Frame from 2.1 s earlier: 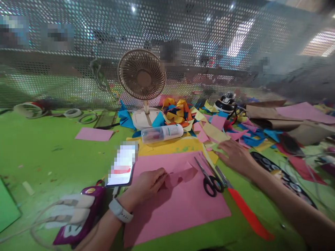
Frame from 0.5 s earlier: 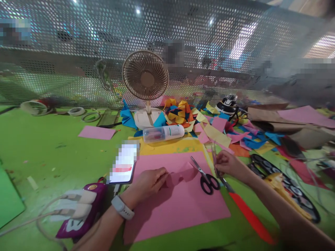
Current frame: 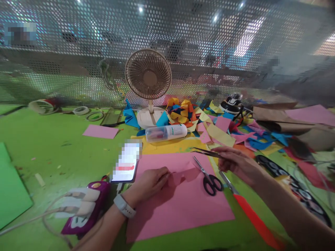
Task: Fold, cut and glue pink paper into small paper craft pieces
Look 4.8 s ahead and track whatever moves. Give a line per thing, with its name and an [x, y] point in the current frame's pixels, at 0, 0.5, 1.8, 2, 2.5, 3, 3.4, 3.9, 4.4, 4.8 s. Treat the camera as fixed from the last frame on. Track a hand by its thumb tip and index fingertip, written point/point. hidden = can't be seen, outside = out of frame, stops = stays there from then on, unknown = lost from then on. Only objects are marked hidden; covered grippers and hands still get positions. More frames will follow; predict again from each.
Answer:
metal tweezers: [208, 153] [199, 152] [202, 148] [203, 146] [203, 145] [204, 144] [204, 145] [198, 146] [200, 147] [206, 168]
left hand: [169, 175]/[166, 182] [169, 175]/[168, 181] [170, 175]/[168, 182] [170, 175]/[168, 182] [170, 176]/[168, 182] [170, 175]/[168, 182] [170, 175]/[169, 182] [170, 175]/[168, 183] [169, 172]/[172, 172] [171, 173]/[174, 176]
right hand: [221, 154]/[213, 149] [199, 150]/[197, 154] [196, 149]/[193, 147] [196, 147]/[193, 146] [198, 145]/[195, 145] [199, 144]/[197, 145] [198, 145]/[195, 145] [192, 147]/[190, 146] [196, 147]/[193, 147] [199, 171]/[192, 167]

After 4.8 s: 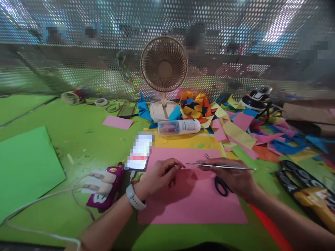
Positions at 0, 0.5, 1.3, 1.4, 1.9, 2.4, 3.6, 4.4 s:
metal tweezers: [220, 166] [219, 175] [211, 180] [210, 177] [205, 176] [205, 174] [205, 167] [205, 167]
small folded pink paper piece: [193, 168] [193, 170] [190, 172] [190, 171] [189, 170] [189, 170] [191, 179] [192, 179]
left hand: [181, 166]/[184, 170] [184, 171]/[187, 176] [180, 180]/[181, 174] [178, 180]/[180, 176] [176, 179]/[175, 179] [176, 179]/[176, 179] [182, 189]/[182, 188] [182, 189]/[179, 190]
right hand: [211, 168]/[204, 163] [209, 177]/[201, 170] [202, 185]/[195, 180] [201, 183]/[194, 177] [197, 182]/[190, 176] [198, 178]/[193, 177] [202, 169]/[198, 172] [200, 169]/[197, 171]

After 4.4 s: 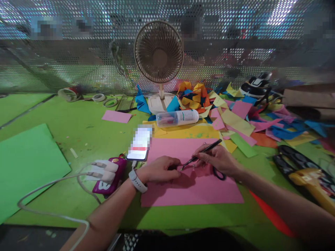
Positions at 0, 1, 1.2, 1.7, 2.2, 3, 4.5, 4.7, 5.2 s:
metal tweezers: [202, 153] [207, 145] [208, 143] [215, 135] [198, 149] stops
yellow hot glue gun: [311, 182] [311, 182] [311, 182] [311, 182] [311, 182] [311, 182] hidden [266, 167] [203, 169]
small folded pink paper piece: [189, 166] [193, 166] [192, 165] [191, 166] [186, 163] [187, 160] [188, 160] [188, 160] [184, 159]
left hand: [181, 175]/[178, 176] [182, 171]/[178, 175] [182, 170]/[177, 175] [184, 167]/[176, 172] [183, 173]/[173, 164] [177, 165]/[177, 155] [179, 167]/[177, 155] [179, 166]/[179, 151] [180, 169]/[177, 157]
right hand: [197, 155]/[194, 158] [204, 145]/[199, 145] [206, 143]/[201, 143] [214, 134]/[207, 134] [204, 151]/[193, 149] [255, 139]/[248, 135] unknown

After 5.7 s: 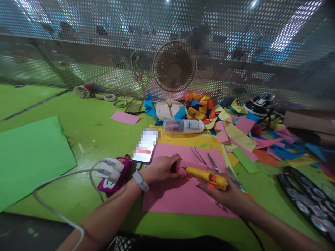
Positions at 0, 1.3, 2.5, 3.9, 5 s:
metal tweezers: [200, 157] [200, 157] [200, 157] [215, 144] [204, 133]
yellow hot glue gun: [207, 178] [205, 183] [306, 199] [307, 191] [307, 191]
right hand: [198, 186]/[198, 181] [198, 189]/[204, 188] [272, 186]/[274, 184] [209, 147]/[207, 147] [198, 135]/[196, 134]

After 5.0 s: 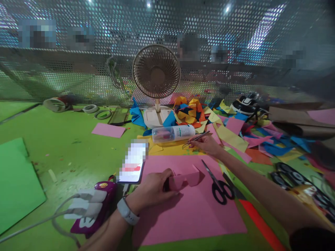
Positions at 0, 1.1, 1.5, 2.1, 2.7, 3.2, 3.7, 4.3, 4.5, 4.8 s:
metal tweezers: [197, 139] [206, 137] [203, 145] [202, 146] stops
right hand: [191, 143]/[189, 142] [198, 142]/[197, 141] [195, 149]/[194, 148] [195, 150]/[194, 149] stops

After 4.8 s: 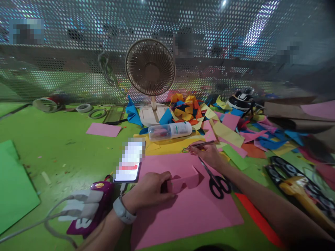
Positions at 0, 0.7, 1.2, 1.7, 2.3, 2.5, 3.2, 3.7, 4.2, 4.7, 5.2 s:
metal tweezers: [199, 145] [199, 145] [198, 149] [198, 148] [211, 182] [209, 186] [209, 191] [210, 182] [201, 167] stops
left hand: [175, 196]/[170, 188] [175, 195]/[170, 187] [175, 196]/[170, 187] [176, 195]/[170, 187] [180, 197]/[172, 190] [180, 199]/[174, 191] [180, 195]/[175, 191] [180, 192]/[175, 190] [180, 189]/[176, 188] [180, 191]/[178, 189] [180, 189]/[175, 190]
right hand: [190, 148]/[190, 148] [191, 147]/[189, 147] [189, 150]/[187, 151] [190, 149]/[188, 150] [195, 188]/[193, 187] [193, 192]/[189, 191] [193, 196]/[188, 194] [195, 188]/[191, 185] [193, 171]/[194, 171] stops

